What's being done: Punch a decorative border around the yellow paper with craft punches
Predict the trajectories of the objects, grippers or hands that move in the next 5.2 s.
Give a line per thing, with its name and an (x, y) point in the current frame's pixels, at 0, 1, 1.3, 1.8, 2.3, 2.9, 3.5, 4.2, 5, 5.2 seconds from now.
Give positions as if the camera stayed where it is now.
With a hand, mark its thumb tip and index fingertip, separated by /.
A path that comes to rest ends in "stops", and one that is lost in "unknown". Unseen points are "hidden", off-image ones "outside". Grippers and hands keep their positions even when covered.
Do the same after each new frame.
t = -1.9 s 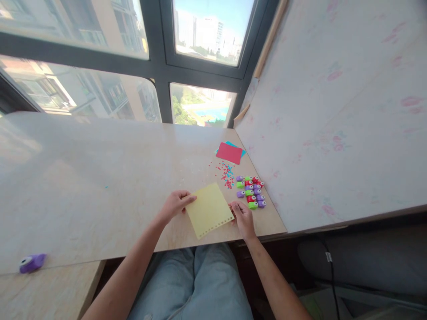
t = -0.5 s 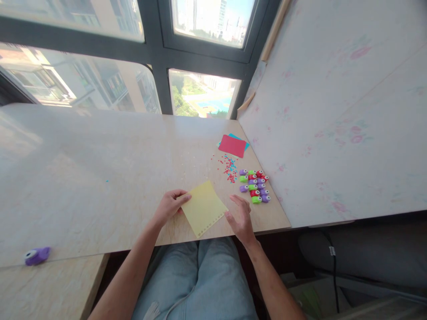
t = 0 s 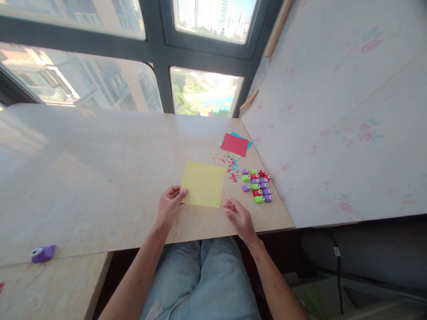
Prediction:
yellow paper sheet: (204, 184) (205, 201) (209, 204) (207, 213) (201, 210) (191, 208) (190, 208) (193, 206) stops
small purple craft punch: (246, 188) (246, 188) (246, 188) (246, 188) (246, 188) (245, 188) (237, 191) (214, 186) stops
left hand: (188, 190)/(184, 189) (194, 196)/(193, 192) (199, 198)/(199, 193) (197, 198)/(198, 194) (195, 197)/(192, 194) (185, 194)/(183, 198) (182, 195)/(182, 196) (188, 194)/(186, 196) stops
right hand: (227, 211)/(226, 200) (225, 207)/(224, 198) (225, 206)/(226, 196) (223, 205)/(228, 191) (216, 202)/(219, 193) (240, 189)/(243, 185) (240, 199)/(235, 196) (216, 190)/(211, 184) (213, 188)/(209, 182) (213, 188)/(209, 182)

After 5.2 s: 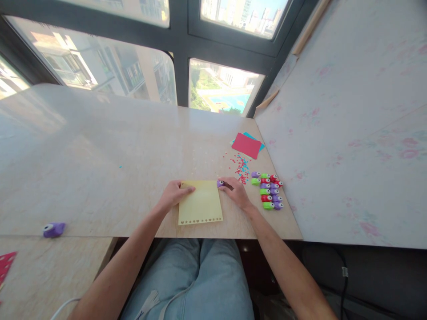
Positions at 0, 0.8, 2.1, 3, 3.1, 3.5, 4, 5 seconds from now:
left hand: (196, 189)/(194, 190) (195, 184)/(192, 191) (194, 181)/(194, 182) stops
right hand: (221, 187)/(217, 181) (223, 179)/(221, 179) (223, 184)/(223, 184) (219, 187)/(219, 180) (219, 187)/(219, 180) (219, 185)/(219, 179) (219, 185)/(219, 180) (224, 181)/(227, 177)

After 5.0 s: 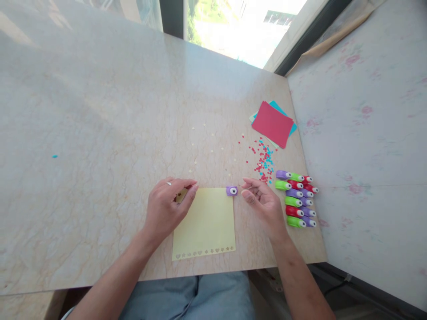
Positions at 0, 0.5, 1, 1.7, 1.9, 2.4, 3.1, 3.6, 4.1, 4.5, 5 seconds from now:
right hand: (243, 191)/(244, 181) (239, 189)/(246, 197) (234, 189)/(246, 197) (232, 190)/(243, 198) (233, 190)/(237, 199) (232, 190)/(237, 200) (231, 190)/(241, 197) (231, 189)/(243, 198) (237, 190)/(247, 197) (232, 205)/(230, 186) (242, 191)/(238, 182)

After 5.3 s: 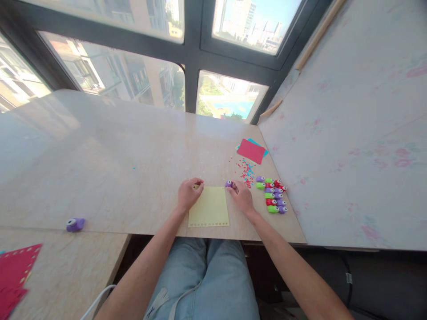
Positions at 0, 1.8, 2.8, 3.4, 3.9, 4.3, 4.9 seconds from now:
small purple craft punch: (229, 184) (142, 166) stops
small green craft punch: (260, 185) (260, 185) (257, 186) (257, 185) (257, 184) (251, 188) (241, 189)
right hand: (230, 187)/(229, 182) (163, 171)/(158, 167) (259, 190)/(258, 184) (259, 191)/(258, 187) (256, 186)/(261, 183) (256, 192)/(249, 184) (245, 192)/(240, 186)

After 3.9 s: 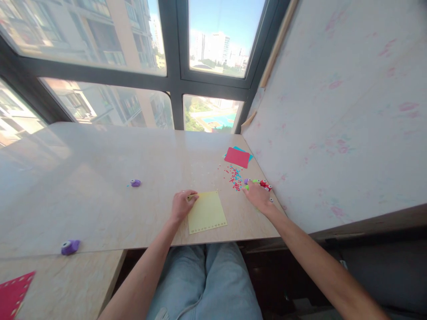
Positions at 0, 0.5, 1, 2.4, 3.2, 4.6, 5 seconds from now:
small green craft punch: (246, 187) (240, 191) (231, 193) (216, 193) stops
right hand: (244, 188)/(248, 185) (244, 193)/(238, 188) (234, 195)/(229, 190) (219, 195)/(215, 191) stops

